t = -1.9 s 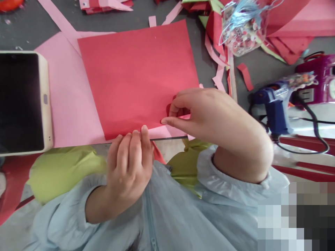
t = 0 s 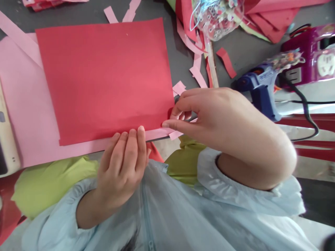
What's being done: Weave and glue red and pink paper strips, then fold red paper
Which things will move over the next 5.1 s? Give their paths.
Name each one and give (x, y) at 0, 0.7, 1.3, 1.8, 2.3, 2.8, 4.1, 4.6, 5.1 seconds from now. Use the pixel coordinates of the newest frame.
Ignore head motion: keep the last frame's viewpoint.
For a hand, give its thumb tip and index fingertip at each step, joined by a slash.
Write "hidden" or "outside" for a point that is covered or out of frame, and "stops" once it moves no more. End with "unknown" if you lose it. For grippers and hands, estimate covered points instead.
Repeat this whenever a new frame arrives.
red paper sheet: (107, 82) (106, 80) (107, 79) (107, 78) (110, 77) (110, 74) (111, 76) stops
left hand: (149, 151)/(144, 130) (147, 145)/(153, 131) (152, 146)/(161, 129) (154, 143)/(168, 125) (155, 143)/(171, 125) (156, 146)/(164, 126) (152, 147)/(167, 128) (153, 144)/(164, 126) (152, 146)/(169, 127)
right hand: (168, 118)/(176, 128) (169, 119)/(179, 129) (180, 116)/(184, 125) (187, 114)/(194, 125) (220, 123)/(213, 138) (191, 117)/(186, 126) (194, 113)/(189, 127) (187, 117)/(188, 119) (198, 112)/(181, 125)

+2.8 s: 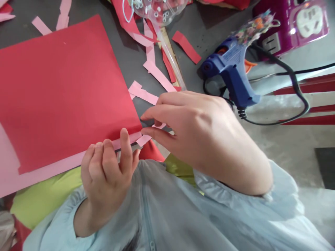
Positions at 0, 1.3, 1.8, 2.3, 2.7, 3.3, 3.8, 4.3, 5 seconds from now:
red paper sheet: (59, 96) (60, 97) (56, 102) (56, 101) (55, 103) (56, 107) (63, 107) (64, 110) (61, 114)
left hand: (136, 153)/(131, 135) (131, 155)/(134, 137) (131, 153)/(131, 135) (130, 154)/(135, 136) (125, 149)/(140, 132) (116, 162)/(115, 143) (85, 179)/(88, 154) (75, 191)/(65, 167) (61, 200)/(49, 176)
right hand: (153, 123)/(154, 131) (158, 117)/(157, 131) (154, 122)/(153, 124) (161, 115)/(150, 131) (164, 116)/(153, 132) (169, 132)/(164, 147) (165, 137)/(158, 141) (164, 138)/(163, 146) (157, 136)/(165, 150)

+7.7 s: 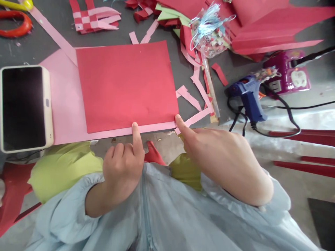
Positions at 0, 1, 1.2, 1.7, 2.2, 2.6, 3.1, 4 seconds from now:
red paper sheet: (128, 87) (126, 88) (124, 89) (123, 92) (125, 92) (124, 91) (116, 88) (120, 86)
left hand: (134, 145)/(136, 126) (115, 148)/(115, 128) (104, 152)/(102, 132) (92, 149)/(95, 134) (106, 135)/(109, 126) (105, 127)/(105, 124) (100, 128)/(100, 127) (80, 126)/(78, 129)

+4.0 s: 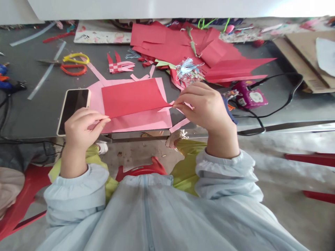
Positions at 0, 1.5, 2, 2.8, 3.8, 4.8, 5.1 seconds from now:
red paper sheet: (135, 97) (147, 127) (145, 134) (145, 136) (140, 130) (133, 122) (134, 123)
left hand: (109, 119)/(107, 121) (115, 115)/(117, 106) (120, 117)/(120, 119) (124, 120)/(128, 114) (131, 129)/(125, 116) (132, 132)/(122, 119) (132, 132)/(122, 120)
right hand: (175, 104)/(176, 110) (173, 101)/(169, 103) (160, 105)/(158, 106) (149, 106)/(144, 112) (132, 113)/(132, 116) (133, 115)/(130, 119) (134, 117)/(131, 121)

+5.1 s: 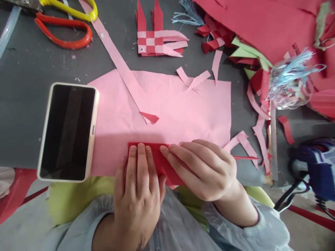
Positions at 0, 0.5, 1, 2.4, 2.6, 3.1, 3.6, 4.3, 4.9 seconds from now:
red paper sheet: (172, 166) (171, 165) (171, 165) (173, 166) (173, 167) (179, 175) (181, 175) (182, 176) (183, 171)
left hand: (163, 174)/(149, 151) (165, 175)/(148, 151) (164, 175)/(150, 150) (157, 168)/(150, 148) (155, 167)/(150, 148) (155, 170)/(151, 149) (154, 168)/(148, 145) (154, 163)/(161, 147) (152, 160)/(163, 148)
right hand: (178, 161)/(166, 157) (180, 161)/(167, 156) (178, 156)/(166, 154) (170, 149)/(170, 156) (172, 149)/(169, 153) (173, 151)/(168, 153) (172, 150)/(171, 156) (201, 150)/(197, 159) (201, 150)/(197, 160)

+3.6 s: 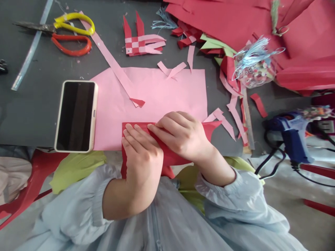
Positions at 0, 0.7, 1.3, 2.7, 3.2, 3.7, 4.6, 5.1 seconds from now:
red paper sheet: (165, 147) (165, 147) (165, 143) (166, 142) (165, 143) (157, 145) (154, 142) (154, 141)
left hand: (143, 144)/(139, 127) (144, 141)/(149, 127) (142, 138)/(150, 127) (140, 136)/(147, 122) (147, 134)/(145, 122) (153, 138)/(156, 130) (154, 146)/(163, 130) (153, 147)/(167, 131)
right hand: (156, 127)/(157, 133) (179, 125)/(177, 133) (180, 126)/(179, 135) (179, 122)/(180, 131) (179, 121)/(179, 132) (177, 125)/(176, 133) (194, 130)/(186, 134) (190, 126)/(189, 136)

